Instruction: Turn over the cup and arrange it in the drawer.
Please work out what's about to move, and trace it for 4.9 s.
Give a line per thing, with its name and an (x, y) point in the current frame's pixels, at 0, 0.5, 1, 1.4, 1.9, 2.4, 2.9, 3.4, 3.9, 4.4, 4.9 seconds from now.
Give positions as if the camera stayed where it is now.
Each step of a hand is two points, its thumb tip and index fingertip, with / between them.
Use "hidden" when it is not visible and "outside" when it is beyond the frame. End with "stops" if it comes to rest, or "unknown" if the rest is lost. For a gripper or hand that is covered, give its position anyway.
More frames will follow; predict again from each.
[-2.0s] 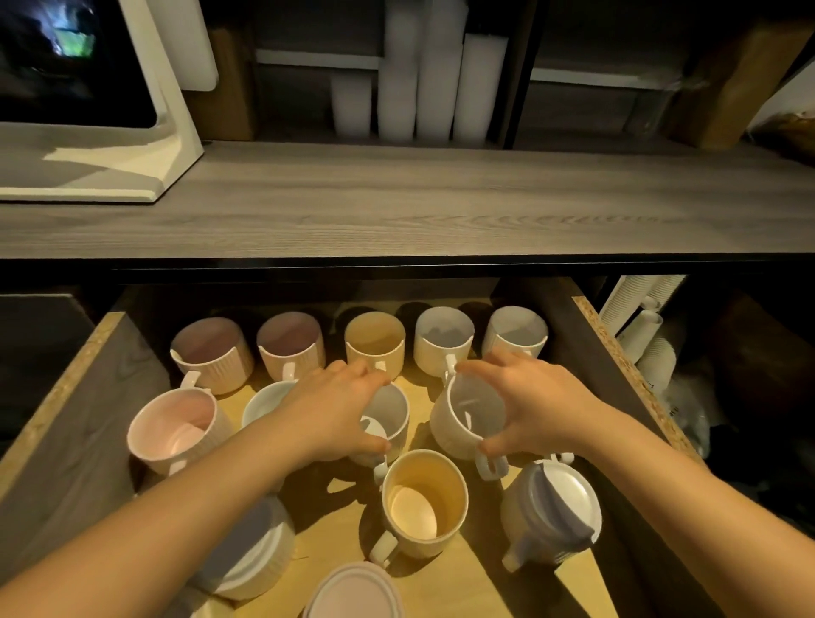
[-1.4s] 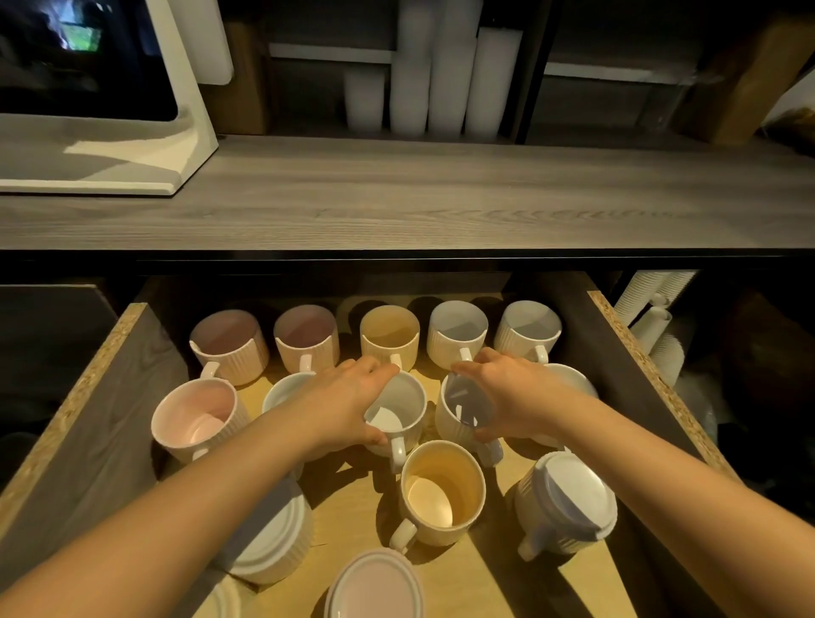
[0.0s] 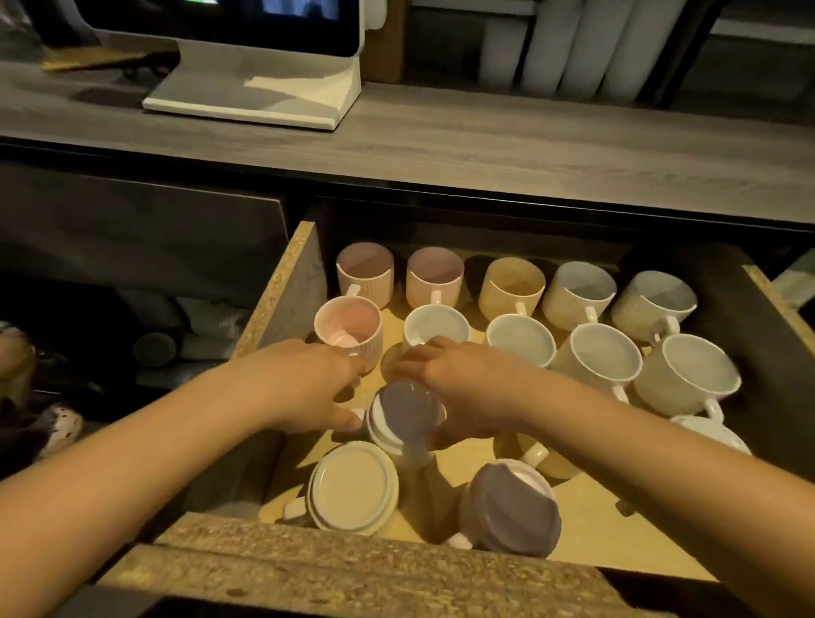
pale blue ribbed mug: (405, 423) (422, 424) (477, 361) (487, 343) (510, 352) (484, 369) (463, 371) (430, 434) (417, 429) (425, 433) (425, 433)
yellow ribbed mug: (353, 489) (353, 489) (353, 489) (353, 489) (353, 489) (353, 489) (353, 489) (356, 489) (360, 486) (338, 421) (406, 337)
left hand: (371, 419)/(375, 384) (379, 440)/(387, 372) (485, 358)/(458, 322) (489, 399)/(494, 290) (492, 417)/(499, 293) (479, 378)/(485, 313) (472, 394)/(478, 311) (390, 494)/(360, 449) (402, 511)/(359, 459) (378, 419)/(365, 379) (375, 294)/(401, 305)
right hand: (414, 431)/(378, 365) (427, 458)/(397, 363) (477, 422)/(463, 309) (509, 330)/(492, 296) (500, 375)/(505, 293) (500, 395)/(473, 312) (448, 383)/(449, 314) (409, 457)/(415, 376) (390, 457)/(397, 371) (432, 377)/(419, 338) (425, 390)/(428, 276)

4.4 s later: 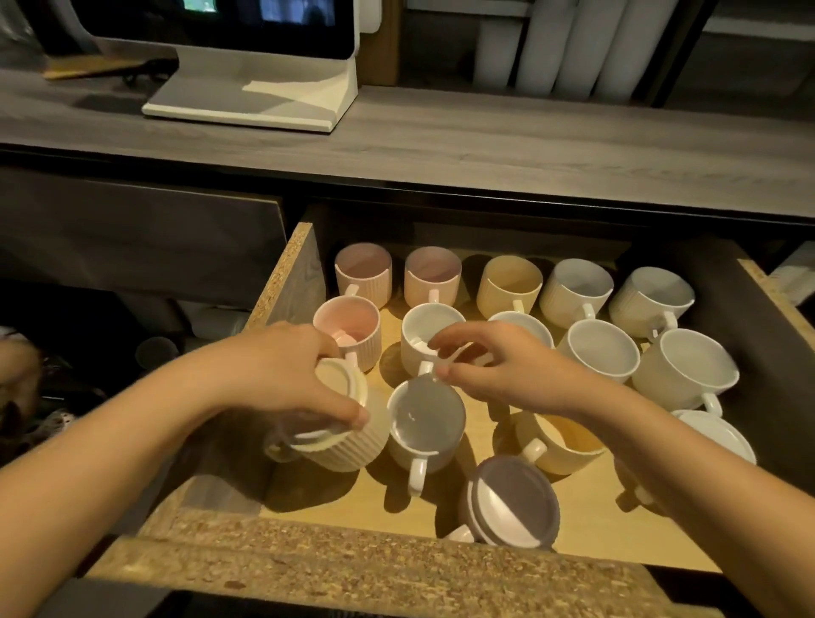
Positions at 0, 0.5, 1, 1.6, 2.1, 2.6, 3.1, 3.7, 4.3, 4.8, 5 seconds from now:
pale blue ribbed mug: (425, 424) (425, 424) (425, 424) (425, 424) (425, 424) (425, 424) (425, 424) (425, 424) (442, 438) (453, 434) (470, 434)
yellow ribbed mug: (336, 418) (401, 331) (352, 334) (313, 402) (306, 410) (314, 411) (337, 411) stops
yellow ribbed mug: (562, 438) (562, 438) (562, 438) (562, 438) (562, 438) (562, 438) (562, 438) (562, 438) (576, 432) (575, 431) (593, 434)
left hand: (375, 414)/(364, 376) (371, 290)/(398, 302) (361, 402)/(378, 303) (297, 370)/(296, 282) (296, 359)/(294, 290) (304, 359)/(304, 292) (378, 342)/(358, 312) (364, 344)/(350, 294) (484, 416)/(449, 375) (475, 429)/(457, 369) (543, 452)/(529, 398)
right hand: (430, 373)/(416, 335) (422, 386)/(424, 272) (336, 363)/(349, 288) (301, 427)/(324, 355) (294, 430)/(306, 363) (300, 430)/(308, 369) (421, 358)/(414, 324) (503, 367)/(488, 334) (524, 419)/(552, 394) (522, 431)/(555, 394) (550, 434)/(565, 387)

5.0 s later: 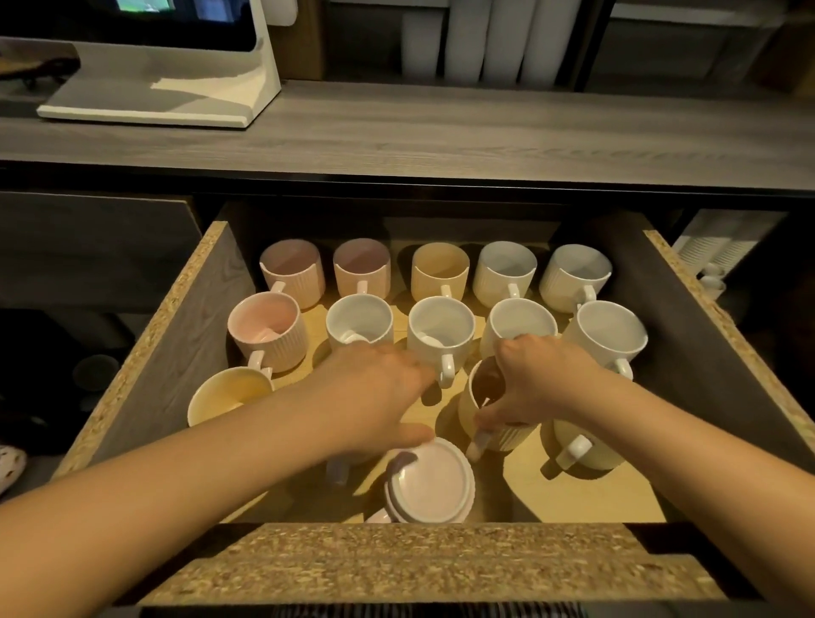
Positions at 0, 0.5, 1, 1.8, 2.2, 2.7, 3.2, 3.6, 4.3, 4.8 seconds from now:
pink ribbed mug: (429, 483) (447, 472) (471, 442) (472, 316) (480, 360) (444, 422) (448, 421) (454, 427) stops
yellow ribbed mug: (498, 405) (541, 442) (554, 438) (558, 444) (558, 444) (558, 444) (558, 444) (549, 436) (557, 426) (557, 426)
white ribbed mug: (593, 440) (593, 440) (593, 440) (593, 440) (593, 440) (593, 440) (593, 440) (593, 440) (644, 422) (640, 425)
left hand: (451, 428)/(444, 377) (478, 483)/(458, 427) (494, 469)/(501, 396) (463, 323)/(471, 282) (386, 390)/(396, 331) (367, 439)/(385, 351) (388, 421)/(391, 351) (499, 423)/(504, 359) (542, 342)/(539, 299) (534, 347)/(522, 298)
right hand: (467, 411)/(485, 364) (530, 455)/(510, 387) (547, 461)/(517, 381) (499, 366)/(498, 253) (469, 399)/(455, 301) (425, 441)/(418, 365) (449, 399)/(440, 336) (527, 437)/(518, 395) (602, 408)/(592, 373) (610, 447)/(601, 376)

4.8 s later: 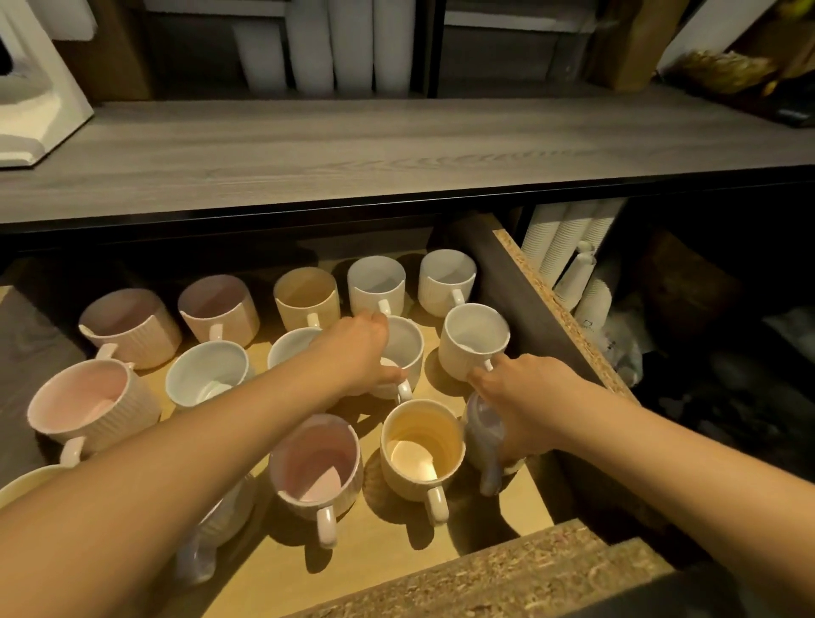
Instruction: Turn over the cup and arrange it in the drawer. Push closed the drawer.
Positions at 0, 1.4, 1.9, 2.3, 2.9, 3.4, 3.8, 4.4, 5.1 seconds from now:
white ribbed mug: (499, 431) (389, 317) (454, 336) (506, 403) (499, 427) (487, 558) stops
wooden drawer: (293, 440) (293, 440) (293, 440) (293, 440) (293, 440) (293, 440) (298, 480) (306, 455) (298, 345)
left hand: (406, 365)/(391, 314) (418, 361)/(401, 247) (464, 384)/(462, 282) (450, 446)/(462, 350) (436, 481)/(456, 383) (354, 481)/(374, 447) outside/(253, 567) (233, 602)/(209, 560) (273, 416)/(224, 356)
right hand: (480, 456)/(469, 383) (430, 294)/(409, 285) (458, 358)/(449, 277) (483, 428)/(489, 348) (486, 445)/(479, 372) (355, 467)/(351, 408) outside/(289, 535) (327, 581)/(393, 522) (302, 398)/(341, 336)

